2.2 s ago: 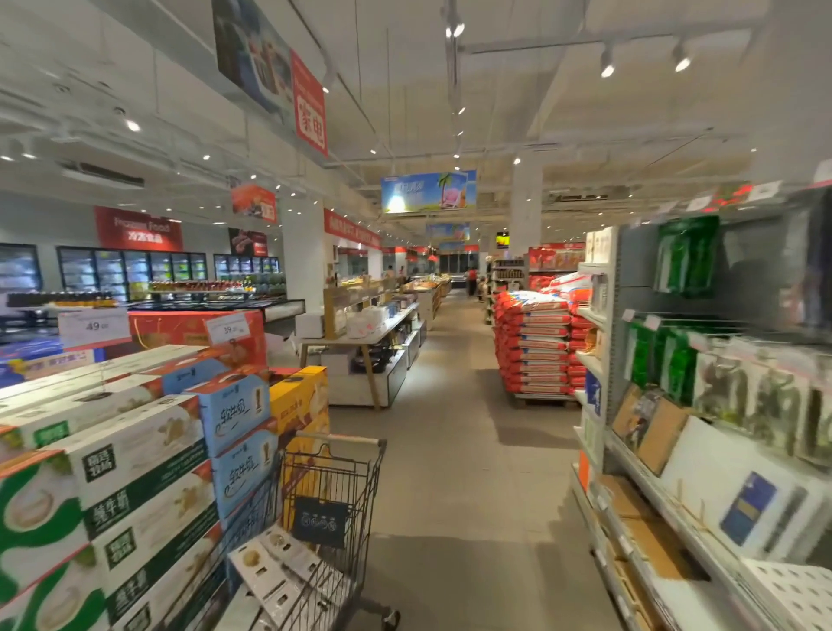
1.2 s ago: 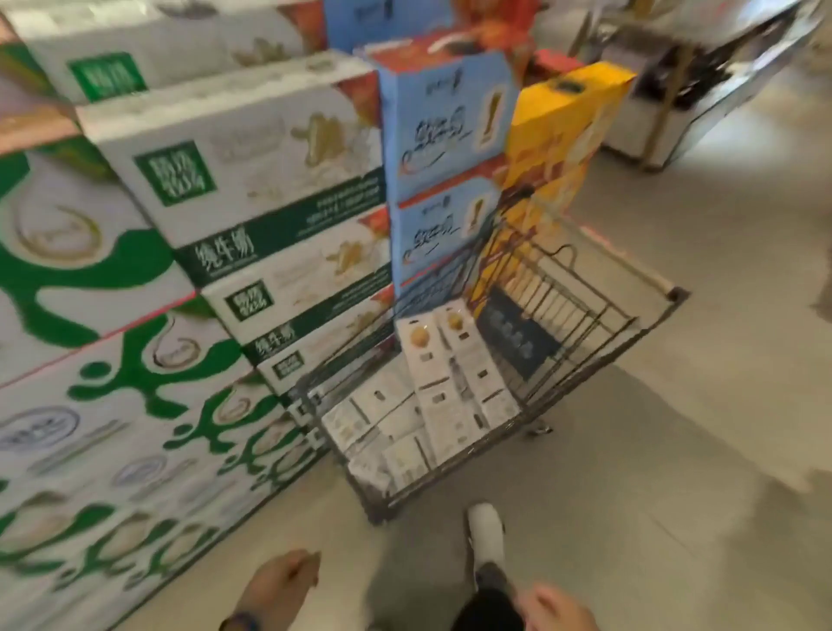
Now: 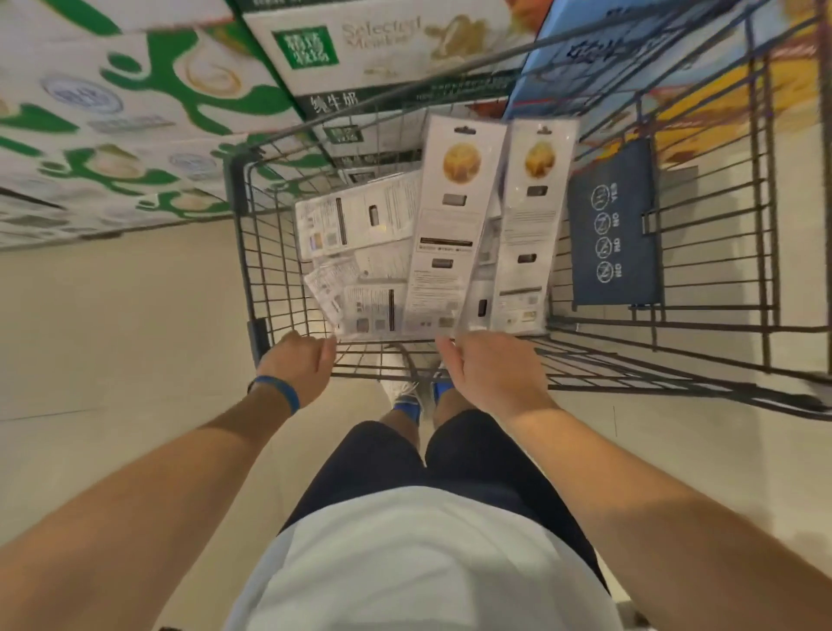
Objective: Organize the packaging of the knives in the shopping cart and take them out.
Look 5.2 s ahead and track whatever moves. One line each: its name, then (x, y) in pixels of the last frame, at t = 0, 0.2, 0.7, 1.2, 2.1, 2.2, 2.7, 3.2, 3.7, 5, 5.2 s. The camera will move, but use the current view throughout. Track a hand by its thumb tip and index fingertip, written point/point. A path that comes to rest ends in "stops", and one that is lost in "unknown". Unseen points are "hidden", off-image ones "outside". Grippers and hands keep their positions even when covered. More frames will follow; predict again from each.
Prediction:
wire shopping cart: (520, 228) (481, 240) (534, 259) stops
packaged cleaver with black handle and gold characters: (449, 224) (449, 224) (412, 229) (430, 236) (369, 185) (355, 175) (160, 387) (72, 364) (299, 321) (428, 384) (428, 384)
steel-handled cleaver in black package: (530, 224) (530, 224) (530, 224) (530, 224) (530, 224) (530, 224) (530, 224) (530, 224) (530, 224) (497, 234) (517, 241)
left hand: (323, 342)/(312, 370) (297, 344)/(289, 375) (419, 241)/(395, 233) (432, 273)/(424, 277) (368, 137)/(380, 160) (362, 169)/(368, 180) (293, 278)/(284, 288) (195, 311)/(186, 318) (166, 360)/(166, 377) (362, 323)/(362, 344) (362, 333)/(362, 348)
right hand: (436, 335)/(461, 366) (405, 341)/(434, 373) (406, 342)/(436, 366) (410, 271)/(479, 243) outside (448, 31)/(464, 13) (380, 251)/(418, 232) (371, 267)/(401, 268) (348, 313)/(361, 309) (478, 204)/(501, 210) (515, 208)/(530, 211)

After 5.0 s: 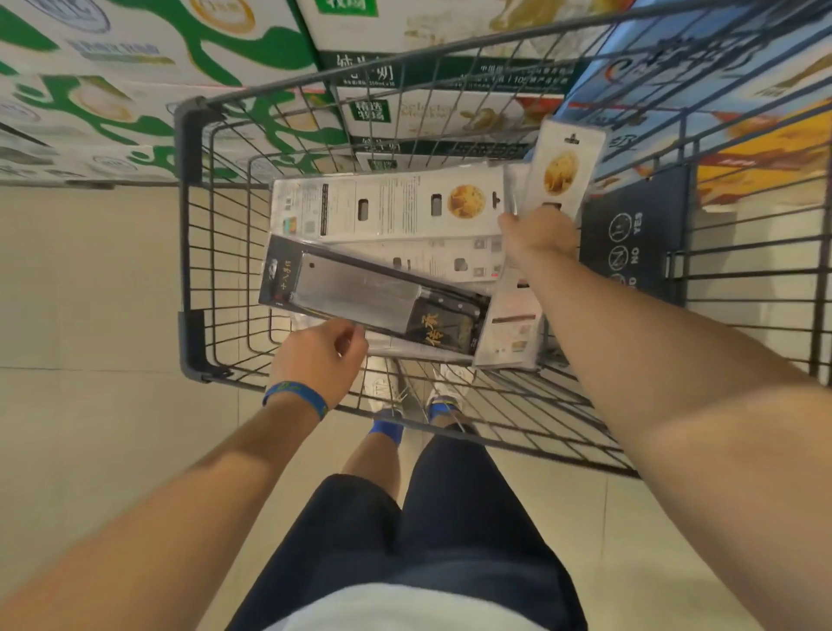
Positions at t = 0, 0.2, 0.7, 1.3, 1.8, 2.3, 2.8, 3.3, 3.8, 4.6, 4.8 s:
packaged cleaver with black handle and gold characters: (370, 297) (370, 297) (370, 297) (370, 297) (370, 297) (370, 297) (370, 297) (370, 297) (370, 297) (370, 297) (373, 318)
steel-handled cleaver in black package: (539, 247) (563, 249) (601, 123) (411, 196) (382, 283) (357, 258) hidden (687, 228) (605, 244) (630, 232) (630, 232)
left hand: (354, 328)/(351, 353) (352, 340)/(350, 357) (375, 281)/(363, 275) (426, 168)/(410, 160) (381, 324)/(359, 357) (367, 292)/(347, 331) unknown
right hand: (510, 211)/(534, 221) (556, 220)/(572, 227) (626, 204)/(634, 187) (529, 158)/(515, 104) outside (530, 282)/(580, 222) unknown

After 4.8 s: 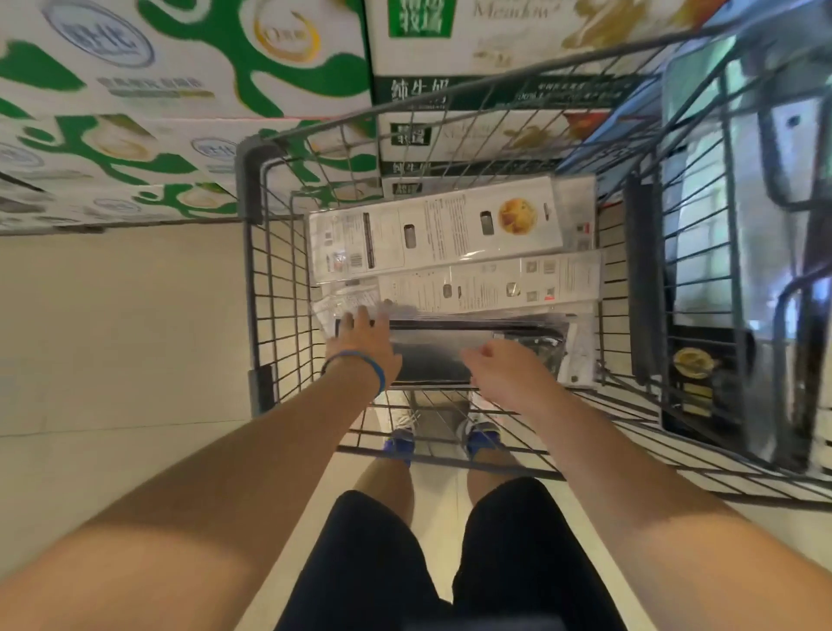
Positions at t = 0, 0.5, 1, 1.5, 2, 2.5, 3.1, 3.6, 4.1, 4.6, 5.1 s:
steel-handled cleaver in black package: (435, 230) (435, 230) (450, 221) (454, 281) (397, 237) outside (719, 214) (812, 212) (781, 277) stops
wood-handled knife in white and yellow package: (487, 285) (487, 285) (487, 285) (487, 285) (487, 285) (487, 285) (487, 285) (487, 285) (487, 285) (472, 291) (480, 248)
left hand: (397, 358)/(382, 317) (375, 374)/(366, 357) (381, 359)/(372, 331) (463, 336)/(449, 262) (322, 159)/(213, 234) unknown
right hand: (466, 349)/(473, 380) (483, 247)/(479, 264) (475, 232)/(465, 242) (516, 274)/(496, 288) (668, 257)/(644, 240) unknown

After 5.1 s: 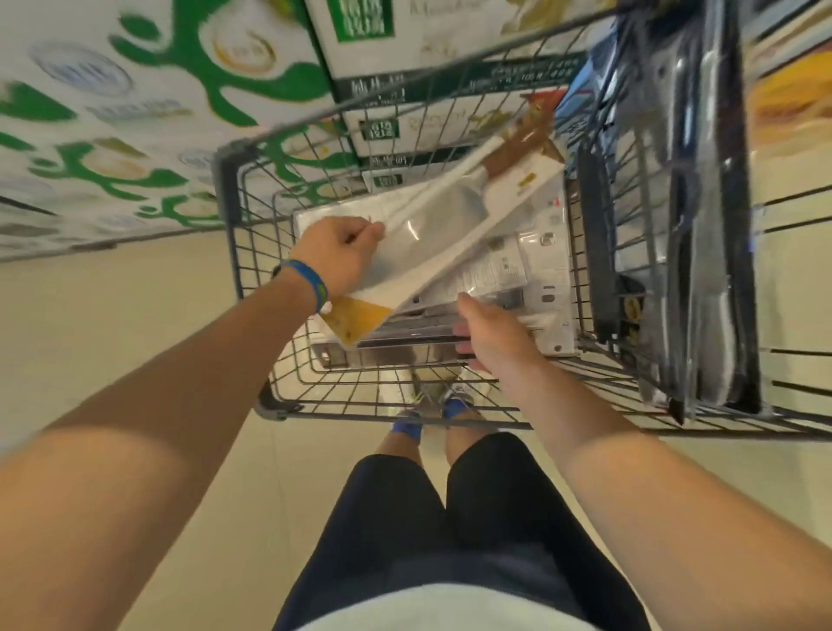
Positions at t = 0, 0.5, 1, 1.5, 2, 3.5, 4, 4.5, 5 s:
wood-handled knife in white and yellow package: (435, 232) (402, 302) (435, 277) (398, 208) (399, 217) stops
steel-handled cleaver in black package: (406, 247) (406, 247) (406, 247) (406, 247) (412, 253) (366, 81) outside outside (740, 198)
left hand: (382, 220)/(370, 258) (344, 303)/(311, 291) (369, 365)/(363, 383) (388, 384)/(366, 399) (382, 388)/(363, 403) (258, 29)/(219, 167) unknown
right hand: (460, 291)/(452, 323) (449, 251)/(429, 257) (465, 269)/(468, 261) (413, 211)/(409, 206) (429, 268)/(422, 245) (510, 73)/(560, 2) outside outside (793, 306)/(767, 317)

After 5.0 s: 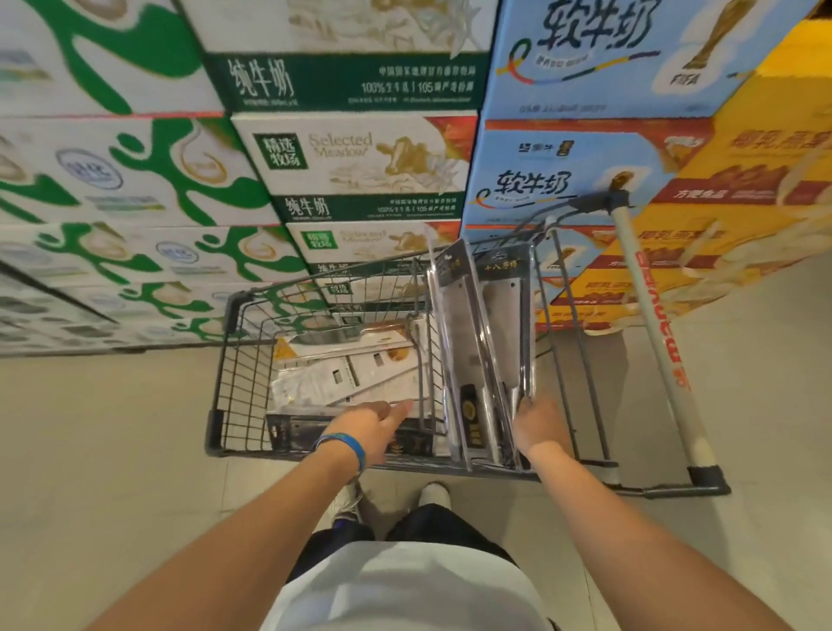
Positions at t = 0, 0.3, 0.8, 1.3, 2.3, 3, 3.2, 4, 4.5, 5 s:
packaged cleaver with black handle and gold characters: (306, 433) (306, 433) (306, 433) (334, 428) (351, 428) (322, 427) stops
steel-handled cleaver in black package: (477, 351) (468, 331) (478, 346) stops
steel-handled cleaver in black package: hidden hidden hidden (368, 409) (349, 365) (310, 390) (323, 396) (321, 325) (573, 267) (514, 367)
left hand: (406, 406)/(394, 421) (331, 428)/(322, 451) (267, 429)/(265, 439) (305, 429)/(309, 407) (310, 414)/(297, 406) (287, 356)/(309, 383) (304, 401)/(310, 400) (290, 321)/(308, 342) (445, 400)/(438, 381) (413, 422)/(424, 409)
right hand: (532, 399)/(529, 409) (448, 364)/(441, 375) (344, 431)/(348, 444) (351, 443)/(365, 405) (361, 371)/(365, 367) (349, 383)/(334, 365) (357, 383)/(355, 368) (331, 332)/(349, 308) (562, 346)/(580, 353) (514, 360)/(533, 366)

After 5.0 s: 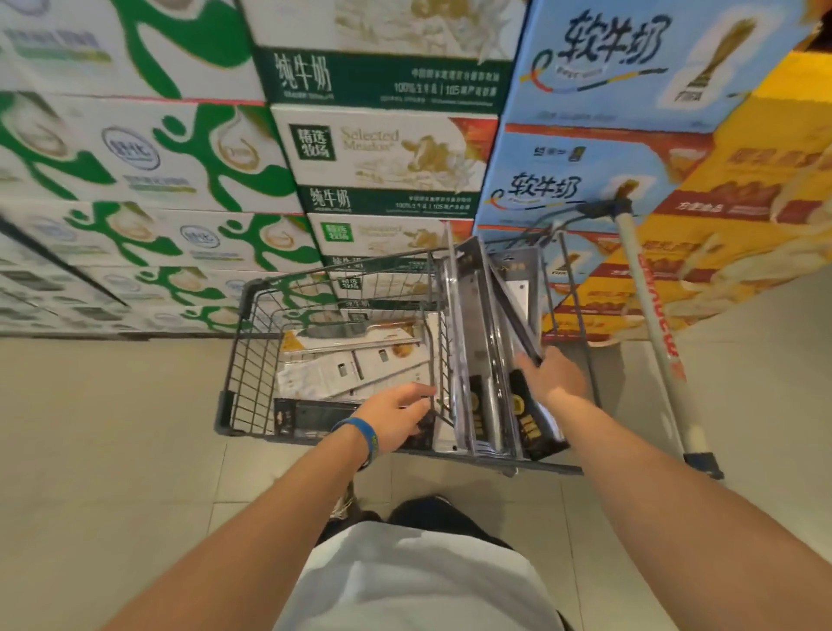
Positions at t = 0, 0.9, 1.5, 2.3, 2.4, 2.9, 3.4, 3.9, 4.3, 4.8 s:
steel-handled cleaver in black package: (520, 358) (515, 375) (515, 375) (515, 375) (515, 375) (515, 375) (515, 375) hidden hidden hidden
packaged cleaver with black handle and gold characters: (354, 366) (354, 366) (366, 374) (353, 354) (345, 362) (339, 279) (369, 335) (344, 417) (355, 419) (354, 410)
left hand: (424, 399)/(434, 389) (290, 410)/(288, 416) (307, 432)/(287, 428) (305, 392)/(298, 406) (302, 380)/(299, 393) (307, 319)/(309, 316) (319, 340)/(318, 332) (339, 422)/(350, 423) (328, 422)/(331, 405) (307, 412)/(305, 401)
right hand: (520, 351)/(537, 359) (355, 389)/(353, 401) (363, 395)/(350, 357) (364, 368)/(364, 369) (361, 375)/(361, 375) (332, 321)/(337, 314) (349, 414)/(350, 426) (372, 408)/(377, 394) (357, 436)/(362, 412) (349, 422)/(361, 408)

